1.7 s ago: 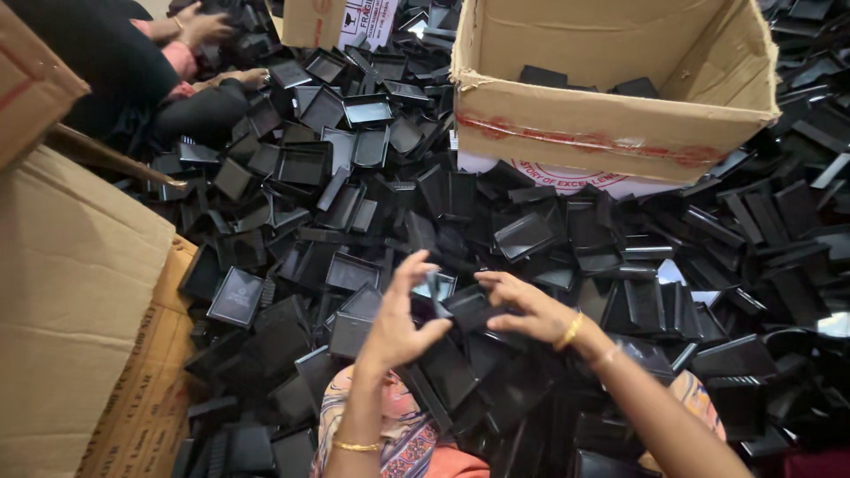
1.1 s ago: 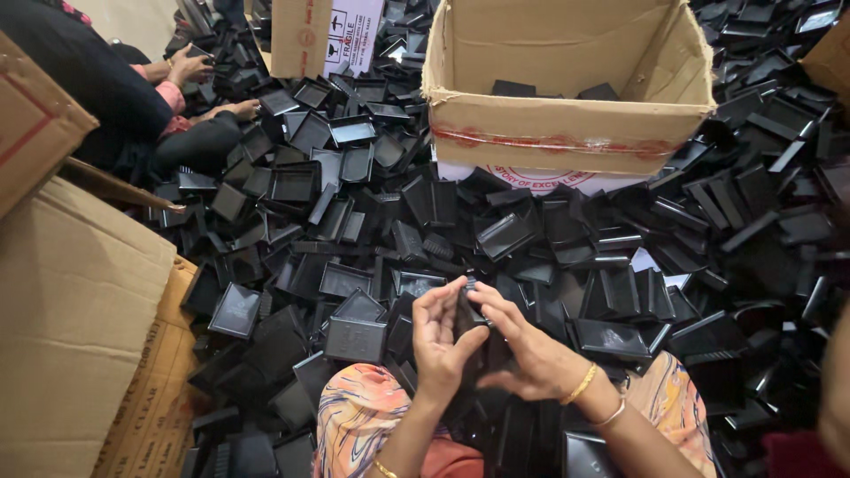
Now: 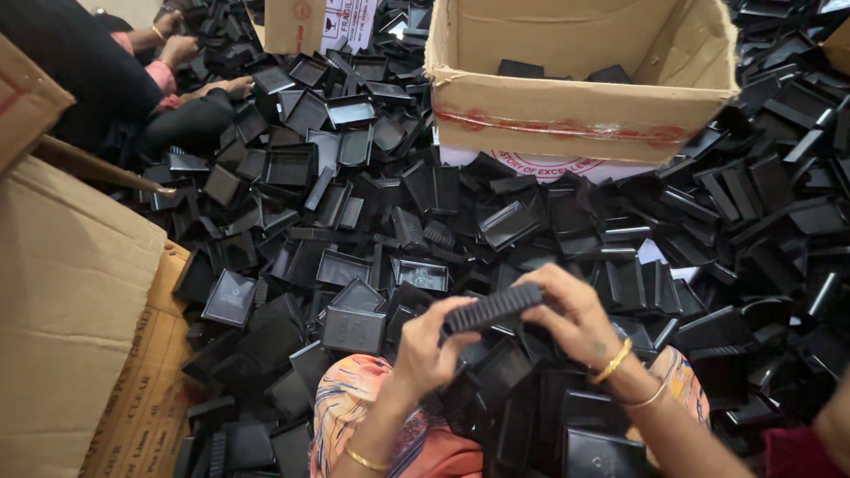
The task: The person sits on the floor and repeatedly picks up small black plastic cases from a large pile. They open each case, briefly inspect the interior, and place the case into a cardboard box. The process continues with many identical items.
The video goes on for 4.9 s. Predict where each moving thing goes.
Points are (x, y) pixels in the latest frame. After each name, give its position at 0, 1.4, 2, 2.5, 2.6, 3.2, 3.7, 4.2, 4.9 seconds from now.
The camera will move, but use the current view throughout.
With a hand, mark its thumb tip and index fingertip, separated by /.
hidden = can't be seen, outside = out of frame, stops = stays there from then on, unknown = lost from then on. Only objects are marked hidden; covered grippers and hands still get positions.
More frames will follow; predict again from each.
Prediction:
black plastic case: (353, 329) (344, 343) (394, 337) (518, 357) (527, 355) (622, 19) hidden hidden hidden
black plastic case: hidden hidden hidden hidden hidden hidden (425, 230) (507, 302) (533, 304)
left hand: (474, 331)/(466, 296) (343, 360)/(334, 327) (401, 357)/(378, 311) (529, 404)/(507, 332) (533, 411)/(506, 336) (438, 248)/(438, 233) (464, 250)/(452, 230) (504, 333)/(475, 263) (524, 351)/(506, 303)
right hand: (525, 315)/(516, 284) (507, 270)/(509, 227) (515, 360)/(517, 284) (535, 360)/(539, 282) (545, 325)/(540, 278) (598, 134)/(619, 103) (486, 250)/(500, 236) (523, 339)/(529, 275) (557, 299)/(550, 265)

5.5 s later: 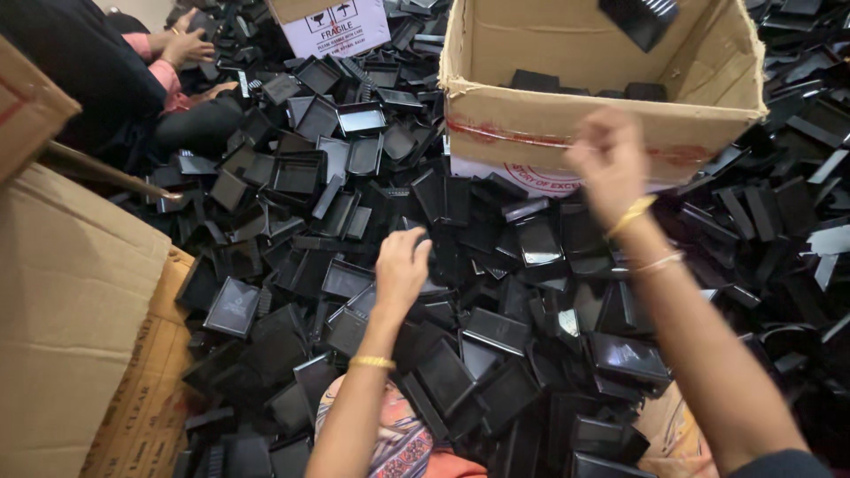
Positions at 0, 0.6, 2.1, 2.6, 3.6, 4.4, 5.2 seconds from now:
black plastic case: hidden (418, 240) (527, 325) (609, 60) hidden hidden hidden
black plastic case: hidden hidden hidden hidden (424, 240) (460, 261) (534, 300)
left hand: (428, 241)/(422, 228) (433, 250)/(410, 233) (517, 368)/(503, 323) (438, 246)/(433, 233) (425, 255)/(409, 239) (462, 295)/(451, 262) (531, 365)/(519, 304)
right hand: (571, 152)/(590, 118) (520, 271)/(508, 235) (545, 321)/(541, 274) (579, 164)/(600, 134) (516, 275)/(512, 219) (493, 337)/(494, 316) (568, 301)/(577, 253)

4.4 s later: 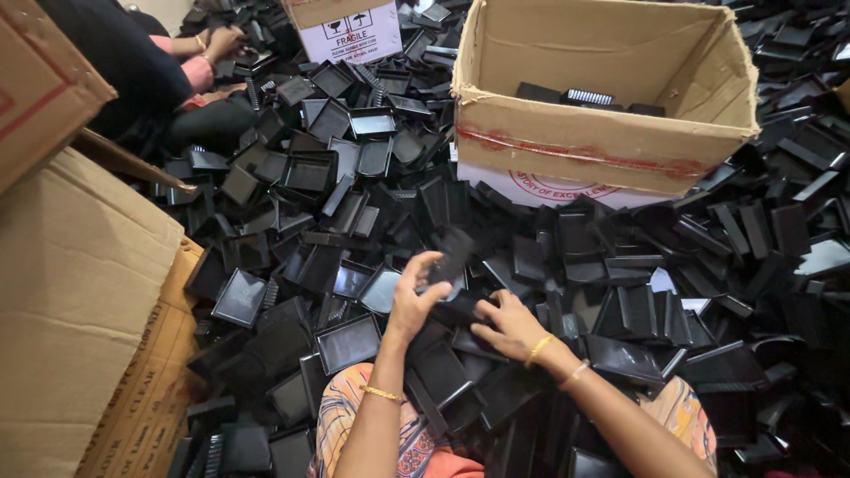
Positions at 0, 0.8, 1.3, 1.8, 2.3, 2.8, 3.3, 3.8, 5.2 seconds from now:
black plastic case: (449, 259) (517, 298) (594, 103) (635, 89) hidden hidden hidden hidden hidden
black plastic case: hidden hidden hidden hidden (386, 225) (343, 237) (363, 237) (458, 261) (611, 104)
left hand: (448, 288)/(439, 257) (508, 353)/(499, 295) (441, 265)/(429, 247) (441, 283)/(437, 281) (371, 245)/(377, 232) (328, 251)/(343, 218) (344, 253)/(367, 219) (456, 289)/(451, 242) (466, 265)/(457, 243)
right hand: (476, 332)/(478, 312) (545, 295)/(556, 252) (602, 160)/(641, 114) (500, 303)/(495, 271) (457, 273)/(476, 249) (475, 281)/(479, 263) (470, 296)/(472, 273) (480, 313)/(484, 299) (612, 160)/(630, 140)

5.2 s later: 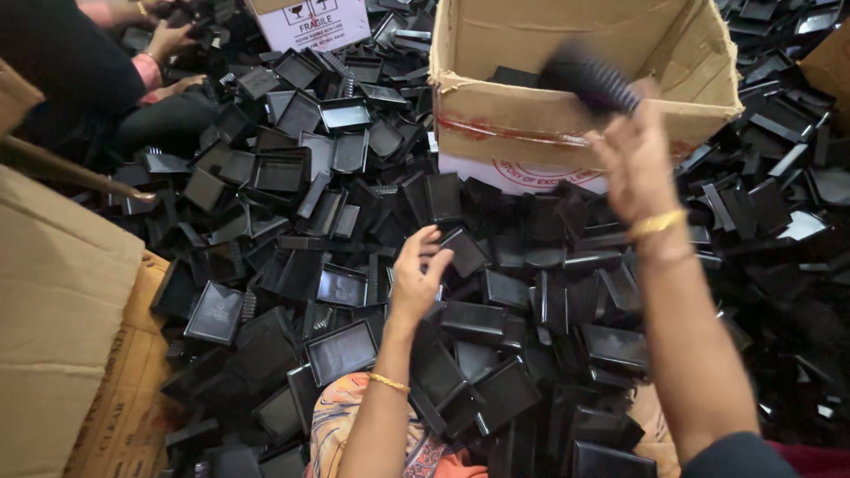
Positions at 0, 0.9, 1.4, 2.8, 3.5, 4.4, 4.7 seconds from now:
black plastic case: hidden (552, 260) (537, 291) (621, 67) hidden hidden hidden
black plastic case: hidden hidden hidden hidden (496, 280) (525, 272) (600, 80)
left hand: (448, 255)/(437, 232) (447, 244)/(451, 230) (541, 331)/(525, 278) (488, 284)/(484, 264) (498, 300)/(484, 268) (515, 301)/(506, 266) (489, 304)/(481, 268)
right hand: (592, 138)/(609, 116) (557, 284)/(570, 274) (554, 319)/(591, 244) (572, 188)/(596, 168) (563, 291)/(558, 248) (552, 290)/(551, 248) (605, 154)/(639, 117)

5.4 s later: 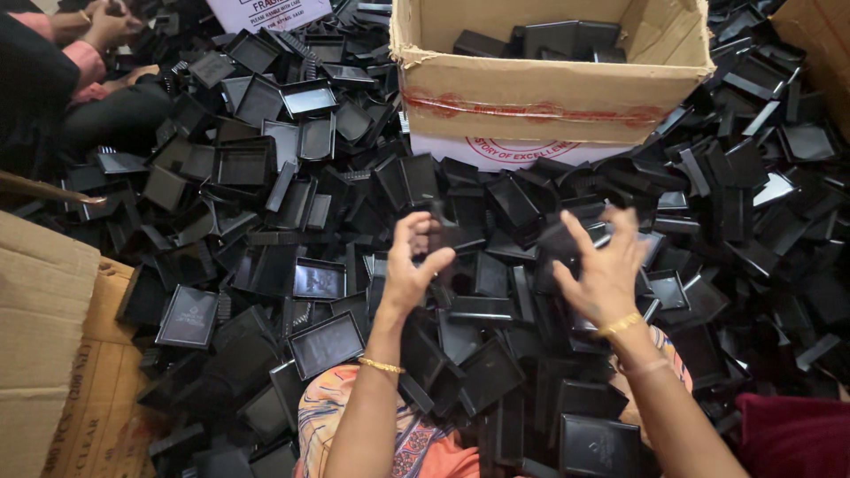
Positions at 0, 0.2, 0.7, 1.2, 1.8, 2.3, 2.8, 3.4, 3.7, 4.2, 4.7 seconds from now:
black plastic case: (436, 234) (422, 235) (464, 255) (473, 255) (482, 241) (588, 21) (580, 35) stops
black plastic case: hidden hidden hidden hidden hidden hidden (439, 247) (488, 250) (512, 252) (509, 261) (496, 204)
left hand: (451, 255)/(428, 216) (438, 245)/(412, 211) (459, 258)/(446, 224) (473, 284)/(466, 241) (473, 269)/(460, 235) (490, 352)/(493, 289) (425, 247)/(399, 228) (463, 264)/(460, 255) (488, 291)/(485, 261) (516, 308)/(502, 248) (438, 247)/(426, 222)
right hand: (548, 276)/(559, 223) (478, 275)/(489, 248) (487, 292)/(480, 228) (476, 303)/(488, 213) (504, 258)/(509, 207) (518, 193)/(531, 163) (495, 313)/(491, 271) (521, 274)/(523, 241) (544, 239)/(530, 222) (544, 237)/(546, 204) (534, 203)/(536, 180)

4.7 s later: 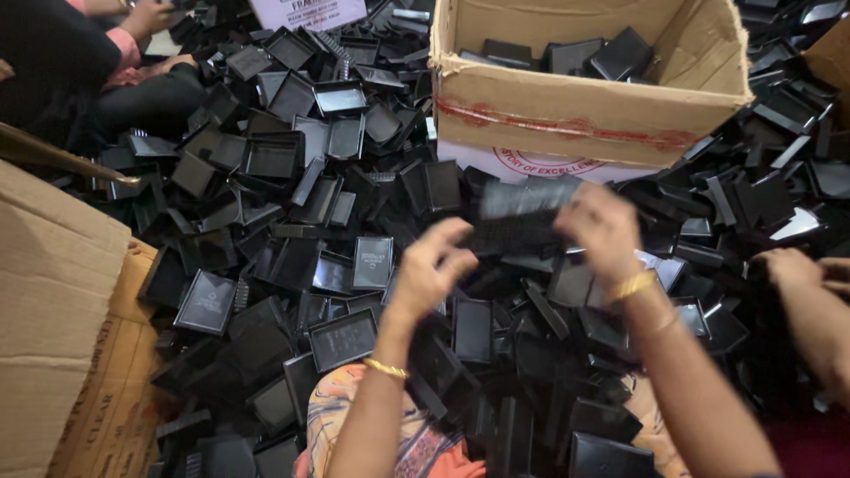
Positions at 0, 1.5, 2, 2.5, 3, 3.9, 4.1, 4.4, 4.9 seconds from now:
black plastic case: hidden (457, 261) (484, 264) (503, 262) (541, 112) hidden hidden hidden hidden
black plastic case: hidden hidden hidden hidden hidden (382, 242) (422, 262) (469, 266) (489, 253)
left hand: (461, 254)/(451, 228) (455, 269)/(448, 231) (493, 289)/(487, 250) (507, 301)/(502, 249) (435, 231)/(432, 210) (347, 218)/(355, 214) (433, 249)/(411, 222) (478, 267)/(450, 230) (495, 286)/(483, 240)
right hand: (562, 218)/(566, 195) (480, 291)/(482, 264) (490, 305)/(500, 230) (500, 294)/(523, 215) (553, 159)/(568, 131) (470, 299)/(455, 280) (470, 301)/(457, 258) (487, 292)/(490, 225) (509, 248)/(513, 211)

